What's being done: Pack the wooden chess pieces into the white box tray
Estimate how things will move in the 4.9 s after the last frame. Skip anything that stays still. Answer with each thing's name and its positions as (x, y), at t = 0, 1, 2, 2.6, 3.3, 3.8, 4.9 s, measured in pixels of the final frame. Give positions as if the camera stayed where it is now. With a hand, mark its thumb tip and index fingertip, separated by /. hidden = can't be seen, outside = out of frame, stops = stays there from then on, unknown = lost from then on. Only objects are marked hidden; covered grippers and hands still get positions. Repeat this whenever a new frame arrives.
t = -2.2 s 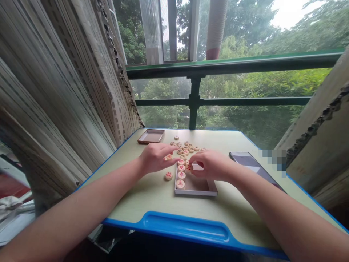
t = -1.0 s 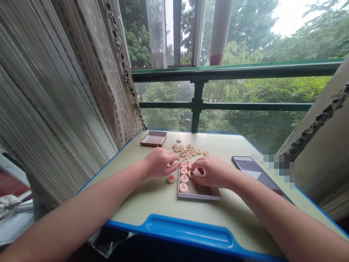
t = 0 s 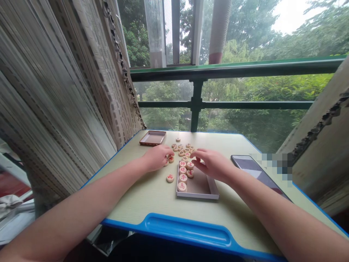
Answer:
round wooden chess piece with red character: hidden (207, 160) (208, 160) (199, 158) (190, 169) (190, 172) (183, 161)
left hand: (165, 157)/(173, 156) (167, 148)/(175, 150) (170, 159)/(173, 159) (170, 159)/(172, 161) (171, 160)/(172, 162) (172, 160)/(172, 161) (180, 168)/(185, 158)
right hand: (194, 161)/(191, 159) (222, 153)/(215, 151) (211, 161)/(206, 161) (201, 160)/(201, 159) (193, 174)/(189, 170) (191, 176)/(194, 173) (182, 160)/(183, 166)

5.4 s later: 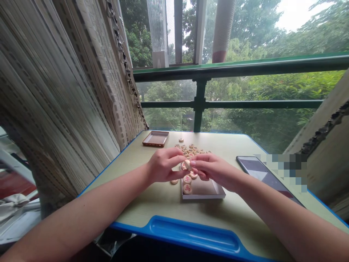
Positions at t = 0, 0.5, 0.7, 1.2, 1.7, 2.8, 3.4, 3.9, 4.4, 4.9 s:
round wooden chess piece with red character: (188, 164) (189, 163) (191, 165) (193, 172) (193, 174) (188, 158) (191, 160) (193, 173) stops
left hand: (187, 171)/(188, 162) (190, 173)/(186, 162) (190, 172)/(189, 162) (184, 161)/(182, 160) (185, 163)/(182, 162) (187, 163)/(189, 154) (187, 164)/(193, 157) (179, 155)/(185, 152) (177, 154)/(187, 151) (176, 156)/(187, 151)
right hand: (188, 162)/(193, 170) (188, 164)/(195, 167) (192, 164)/(197, 168) (199, 170)/(203, 176) (196, 181)/(196, 176) (189, 156)/(191, 162) (191, 158)/(194, 162) (195, 173)/(200, 180) (193, 174)/(197, 177) (194, 172)/(198, 171)

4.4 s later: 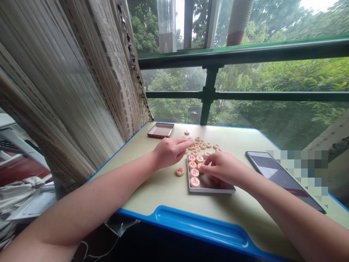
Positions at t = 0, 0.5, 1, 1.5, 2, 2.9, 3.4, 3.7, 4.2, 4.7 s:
left hand: (185, 147)/(195, 144) (183, 148)/(195, 144) (182, 150)/(194, 148) (182, 151)/(193, 149) (181, 151)/(193, 149) (187, 144)/(190, 146) (186, 147)/(189, 148) (184, 149)/(186, 151) (184, 150)/(189, 153) (187, 152)/(189, 146)
right hand: (201, 167)/(205, 171) (202, 166)/(205, 165) (206, 170)/(205, 167) (205, 170)/(209, 172) (205, 170)/(209, 171) (214, 158)/(209, 159) (214, 160)/(209, 161) (213, 160)/(210, 161) (211, 157)/(210, 160) (213, 157)/(212, 159)

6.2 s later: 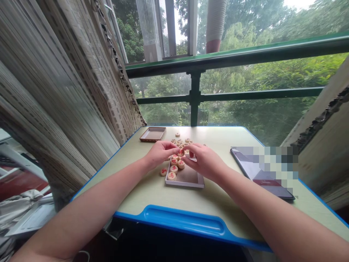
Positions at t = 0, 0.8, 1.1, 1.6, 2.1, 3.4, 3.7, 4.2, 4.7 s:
round wooden chess piece with red character: (181, 153) (184, 169) (182, 173) stops
round wooden chess piece with red character: hidden (168, 156) (168, 156) (168, 156) (168, 156) (168, 156) (168, 156) (169, 154) (169, 147)
left hand: (182, 149)/(179, 151) (176, 147)/(173, 152) (175, 148)/(174, 155) (174, 149)/(172, 154) (175, 150)/(168, 158) (164, 150)/(170, 151) (163, 154)/(169, 152) (168, 157)/(170, 154) (170, 151)/(169, 146)
right hand: (183, 157)/(183, 151) (184, 174)/(186, 170) (184, 174)/(188, 174) (186, 172)/(191, 174) (187, 171)/(191, 174) (192, 150)/(191, 152) (190, 155)/(191, 153) (193, 155)/(191, 155) (192, 155)/(192, 156)

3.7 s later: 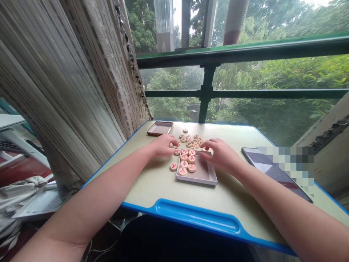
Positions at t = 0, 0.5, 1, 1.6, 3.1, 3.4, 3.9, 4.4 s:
round wooden chess piece with red character: (177, 151) (178, 149) (178, 142) (181, 143) (192, 149) (192, 162) (192, 164) (191, 166)
left hand: (173, 150)/(178, 148) (178, 152)/(179, 150) (180, 146)/(179, 142) (183, 148)/(179, 143) (191, 153)/(190, 150) (184, 149)/(183, 151) (184, 147)/(178, 153) (184, 148)/(178, 153)
right hand: (201, 152)/(201, 150) (204, 152)/(201, 152) (202, 152)/(201, 153) (202, 150)/(201, 152) (195, 152)/(193, 148) (195, 164)/(192, 161) (195, 167)/(189, 164) (196, 167)/(191, 167)

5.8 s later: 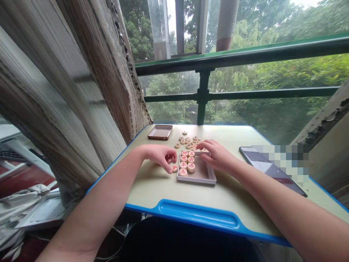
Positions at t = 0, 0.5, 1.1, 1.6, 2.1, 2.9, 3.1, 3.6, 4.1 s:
round wooden chess piece with red character: (174, 168) (174, 156) (185, 150) (192, 151) (195, 150) (193, 153) (193, 156) (201, 166) (201, 174)
left hand: (171, 174)/(175, 163) (175, 162)/(176, 156) (185, 155)/(184, 148) (191, 158)/(193, 150) (192, 150)/(193, 150) (190, 151)/(191, 152) (189, 152)/(188, 153) (184, 148)/(182, 151) (185, 150)/(181, 154)
right hand: (203, 153)/(196, 151) (201, 153)/(196, 154) (195, 155)/(193, 155) (193, 153)/(197, 161) (193, 156)/(193, 163) (193, 158)/(191, 152) (194, 159)/(193, 154) (205, 170)/(203, 166) (207, 174)/(200, 174)

